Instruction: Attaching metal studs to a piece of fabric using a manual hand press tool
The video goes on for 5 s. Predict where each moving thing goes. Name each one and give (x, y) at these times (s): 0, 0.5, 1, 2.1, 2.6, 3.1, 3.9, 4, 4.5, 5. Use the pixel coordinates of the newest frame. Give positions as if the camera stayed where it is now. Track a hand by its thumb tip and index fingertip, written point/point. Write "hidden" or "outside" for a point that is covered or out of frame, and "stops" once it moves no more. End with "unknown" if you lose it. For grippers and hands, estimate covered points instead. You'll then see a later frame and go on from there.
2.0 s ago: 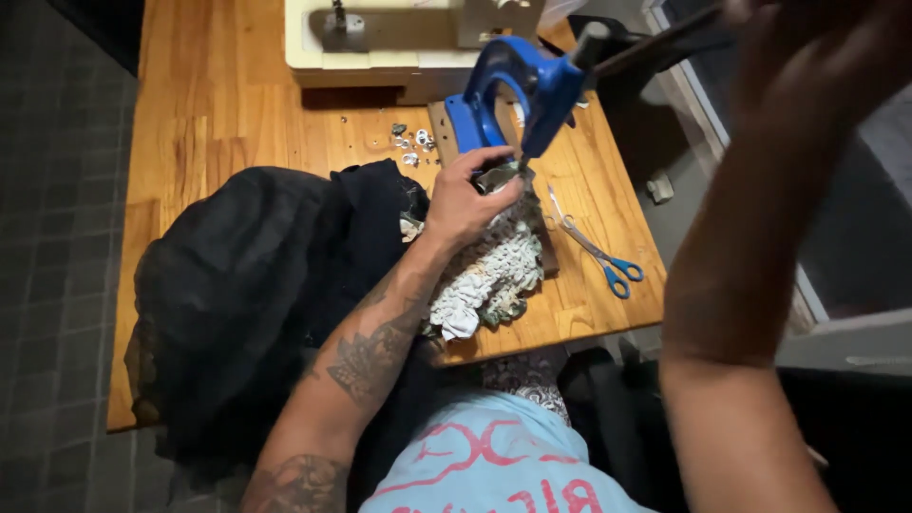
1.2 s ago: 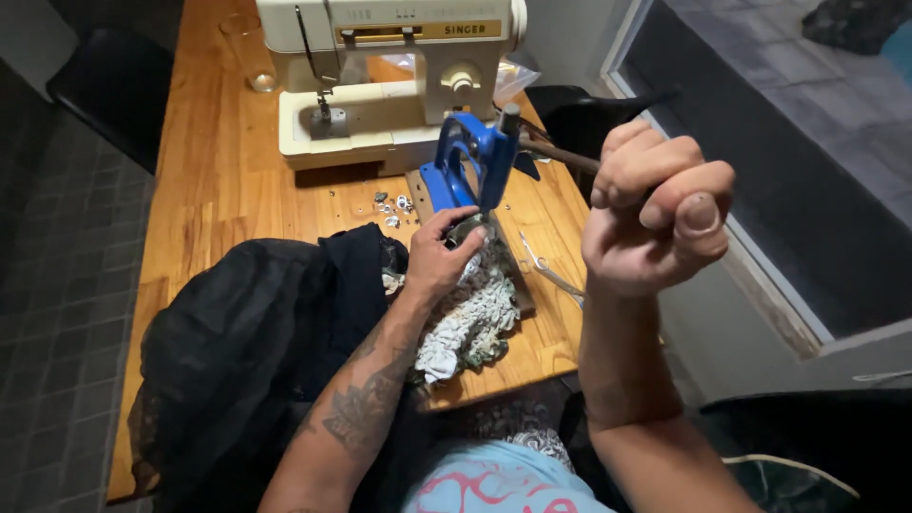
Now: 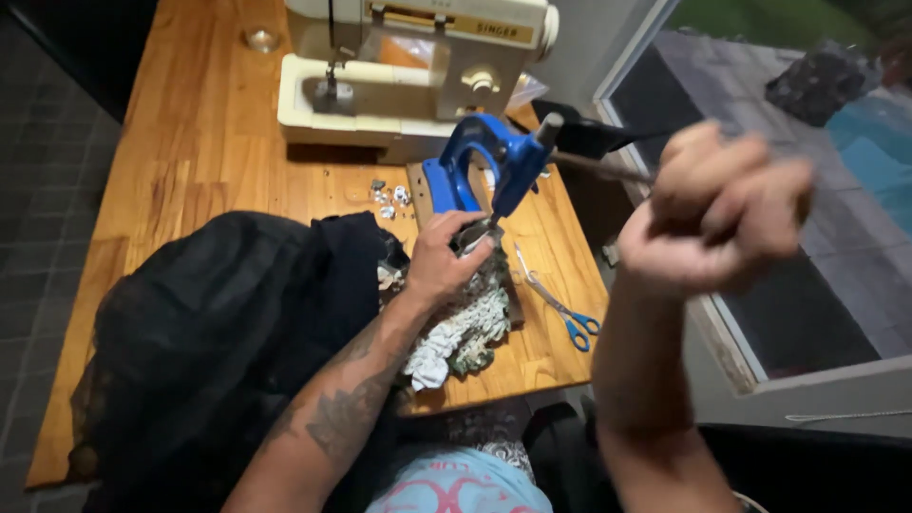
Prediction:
white ruched fabric with green trim: (463, 316) (461, 312) (460, 316) (465, 311) (483, 339) (489, 334) (479, 353) (476, 358) (449, 358) (450, 345)
metal lever of the blue hand press: (613, 171) (556, 51) (531, 79) hidden hidden hidden hidden hidden hidden hidden
left hand: (490, 240)/(488, 217) (487, 246)/(482, 219) (483, 244)/(476, 215) (423, 251)/(432, 240) (496, 318)/(497, 283) (452, 294)/(450, 275) (433, 336)/(443, 306) (431, 344)/(446, 319) (403, 279)/(409, 282) (386, 260)/(382, 277)
right hand: (766, 184)/(730, 211) (620, 5)/(625, 7) (557, 149)/(565, 125) (523, 267)/(530, 262) (550, 306)/(531, 292) (564, 322)/(550, 297) (578, 309)/(575, 304) (571, 311)/(567, 308) (548, 327)/(549, 319) (554, 312)/(556, 308)

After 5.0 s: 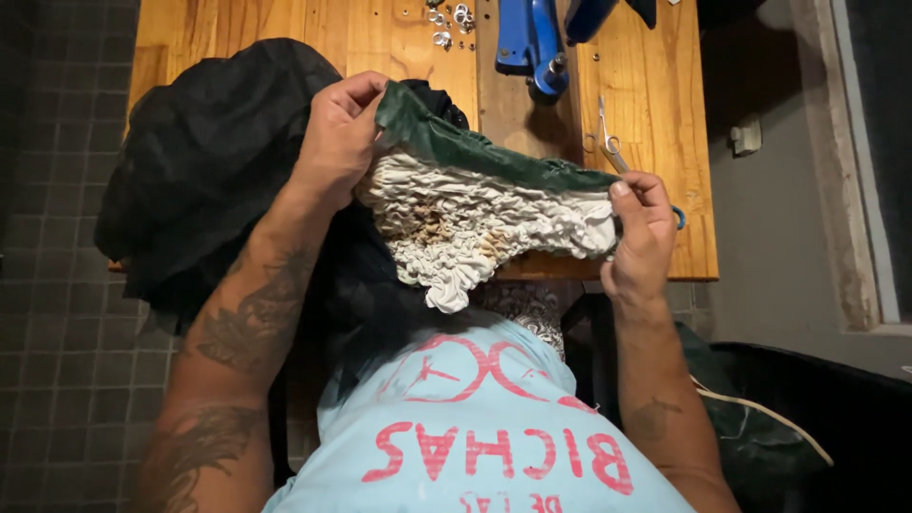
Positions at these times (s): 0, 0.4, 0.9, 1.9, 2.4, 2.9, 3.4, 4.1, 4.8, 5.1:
white ruched fabric with green trim: (477, 207) (474, 212) (492, 228) (490, 227) (511, 247) (511, 232) (508, 236) (514, 239) (511, 234) (505, 238)
left hand: (405, 90)/(400, 112) (413, 105)/(421, 111) (446, 141)/(450, 145) (468, 117)/(485, 97) (550, 209)/(563, 188) (563, 178)/(556, 170) (552, 201)/(536, 186) (534, 199)/(556, 207) (513, 193)/(537, 184) (514, 182)/(528, 202)
right hand: (618, 187)/(622, 183) (603, 201)/(605, 195) (597, 195)/(601, 187) (606, 213)/(614, 180) (621, 210)/(624, 182) (594, 222)/(593, 189) (606, 206)/(602, 204) (610, 201)/(609, 199) (620, 203)/(618, 195) (603, 194)/(607, 187)

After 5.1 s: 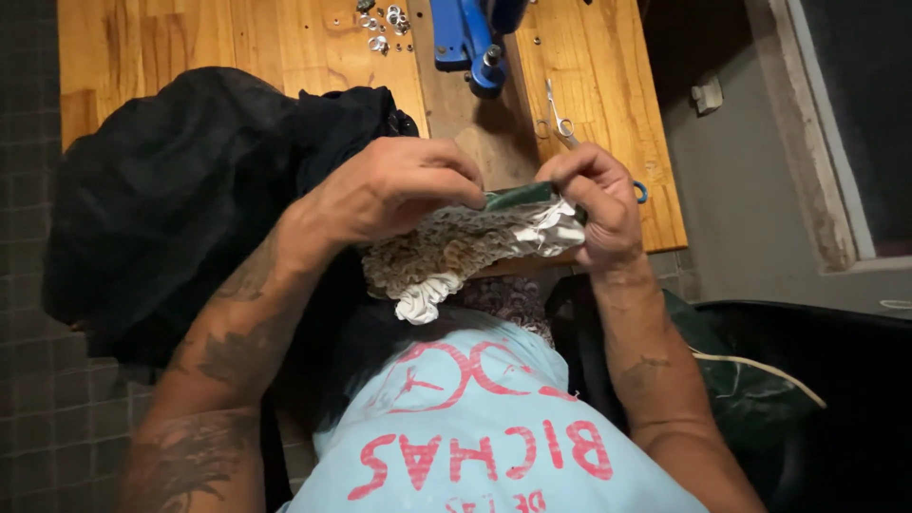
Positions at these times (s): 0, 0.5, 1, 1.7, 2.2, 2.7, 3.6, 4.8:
white ruched fabric with green trim: (463, 242) (459, 238) (460, 244) (460, 234) (460, 231) (451, 231) (430, 248) (426, 245)
left hand: (461, 186)/(477, 205) (471, 182)/(472, 179) (475, 178)/(490, 153) (487, 164)/(492, 161) (480, 163)/(496, 163) (484, 156)/(485, 161) (468, 177)/(471, 179) (474, 189)/(472, 187)
right hand: (556, 183)/(560, 176) (531, 193)/(539, 181) (528, 194)/(544, 165) (535, 190)/(539, 183) (529, 176)/(534, 171) (526, 172)/(526, 171) (395, 87)/(386, 74) (390, 82)/(384, 63)

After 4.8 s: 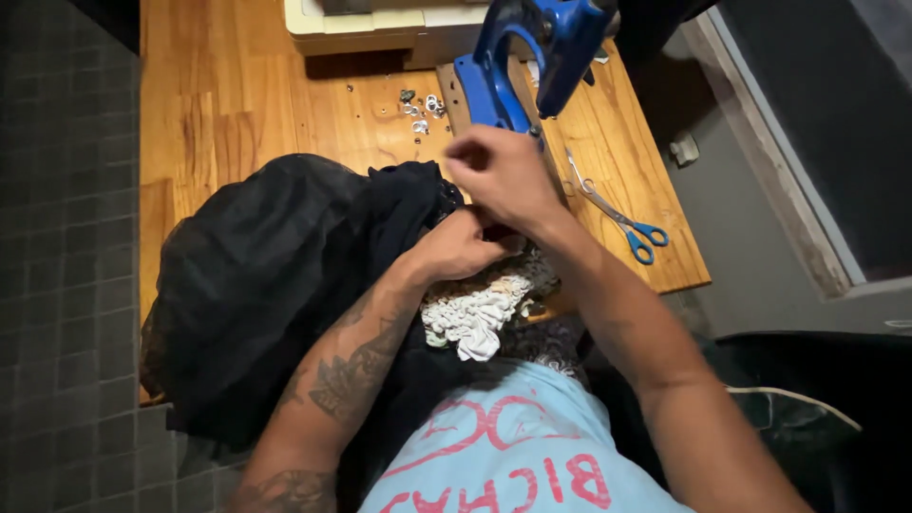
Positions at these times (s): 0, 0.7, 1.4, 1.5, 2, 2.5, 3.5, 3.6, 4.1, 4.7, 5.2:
white ruched fabric with green trim: (482, 299) (498, 290) (497, 290) (498, 289) (497, 288) (508, 283) (531, 237) (529, 234) (513, 231) stops
small metal stud: (446, 154) (532, 136) (532, 135) (533, 135) (535, 132) (535, 132) (535, 132) (535, 132) hidden hidden hidden
left hand: (523, 246)/(520, 245) (527, 242)/(518, 248) (526, 243)/(519, 248) (525, 243)/(519, 248) (524, 241)/(520, 245) (528, 210)/(528, 210) (543, 145)/(539, 139) (544, 144)/(540, 134) (537, 129)/(532, 133) (531, 140)/(529, 136) (533, 137)/(530, 136)
right hand: (448, 161)/(444, 146) (534, 129)/(543, 125) (532, 129)/(548, 122) (532, 130)/(548, 121) (555, 138)/(563, 129) (557, 237)/(543, 202) (578, 154)/(574, 148) (582, 148)/(576, 142) (580, 152)/(566, 133) (575, 142)/(567, 131) (570, 123)/(562, 135)

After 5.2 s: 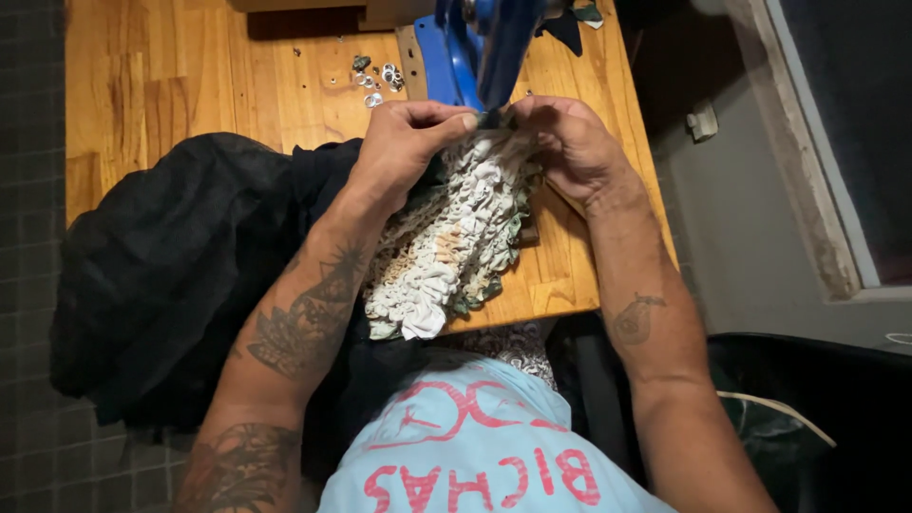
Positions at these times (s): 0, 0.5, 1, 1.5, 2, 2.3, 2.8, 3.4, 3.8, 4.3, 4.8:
small silver scissors: hidden hidden hidden hidden hidden hidden hidden hidden hidden (543, 153) (536, 134)
left hand: (474, 125)/(473, 123) (474, 121)/(468, 127) (474, 120)/(463, 127) (478, 120)/(469, 126) (467, 127)/(464, 121) (476, 128)/(467, 107) (473, 128)/(483, 107) (475, 127)/(487, 88) (477, 128)/(492, 129) (474, 127)/(492, 112) (473, 125)/(492, 115)
right hand: (520, 110)/(512, 123) (522, 116)/(517, 121) (518, 117)/(506, 126) (503, 113)/(508, 129) (497, 118)/(497, 124) (491, 120)/(489, 126) (488, 124)/(494, 140) (498, 130)/(506, 135) (506, 137)/(511, 133) (542, 165)/(556, 163) (550, 154)/(547, 162)

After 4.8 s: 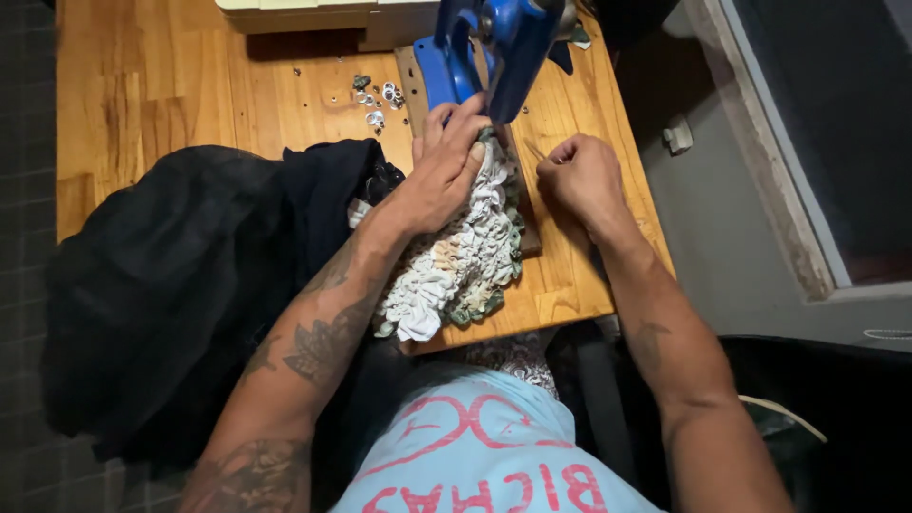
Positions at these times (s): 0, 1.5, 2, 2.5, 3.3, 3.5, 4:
small silver scissors: (539, 152) (520, 151) (514, 143) (518, 138) (524, 130) (522, 131) (517, 156)
right hand: (552, 171)/(551, 179) (552, 154)/(522, 151) (545, 132)/(517, 142) (551, 126)/(521, 135) (546, 88)/(518, 113) (544, 102)/(516, 126) (533, 155)/(517, 157)

